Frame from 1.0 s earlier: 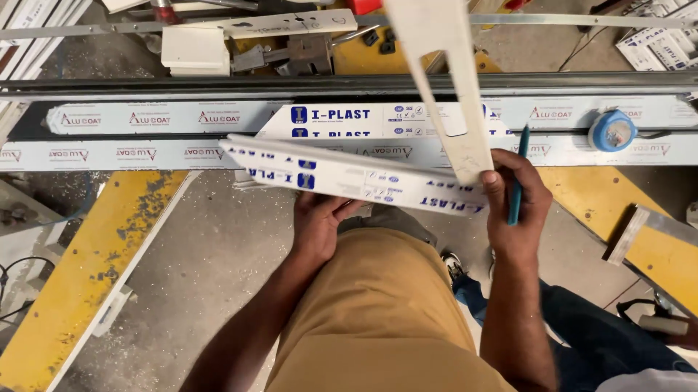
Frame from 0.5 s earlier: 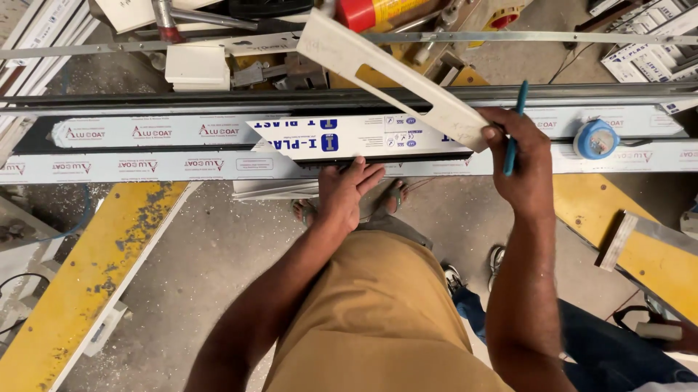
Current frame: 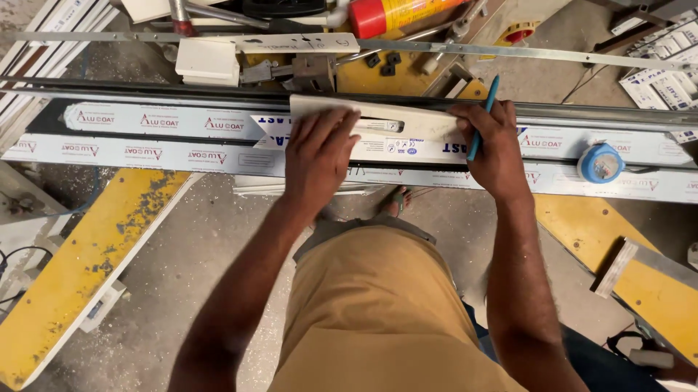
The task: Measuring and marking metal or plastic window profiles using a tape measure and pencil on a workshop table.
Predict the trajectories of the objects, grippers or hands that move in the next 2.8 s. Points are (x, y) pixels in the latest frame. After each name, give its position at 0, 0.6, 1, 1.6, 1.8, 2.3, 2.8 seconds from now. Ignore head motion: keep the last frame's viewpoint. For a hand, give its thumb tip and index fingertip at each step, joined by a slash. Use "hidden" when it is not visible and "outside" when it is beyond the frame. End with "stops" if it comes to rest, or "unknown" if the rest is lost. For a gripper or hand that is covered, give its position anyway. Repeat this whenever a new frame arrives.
teal pencil: (483, 118) (442, 125) (444, 117) (444, 113) stops
left hand: (358, 138)/(356, 119) (352, 110)/(356, 100) (367, 104)/(368, 97) (369, 108)/(370, 97) stops
right hand: (464, 124)/(453, 110) (400, 143)/(420, 105) (391, 133)/(426, 95) stops

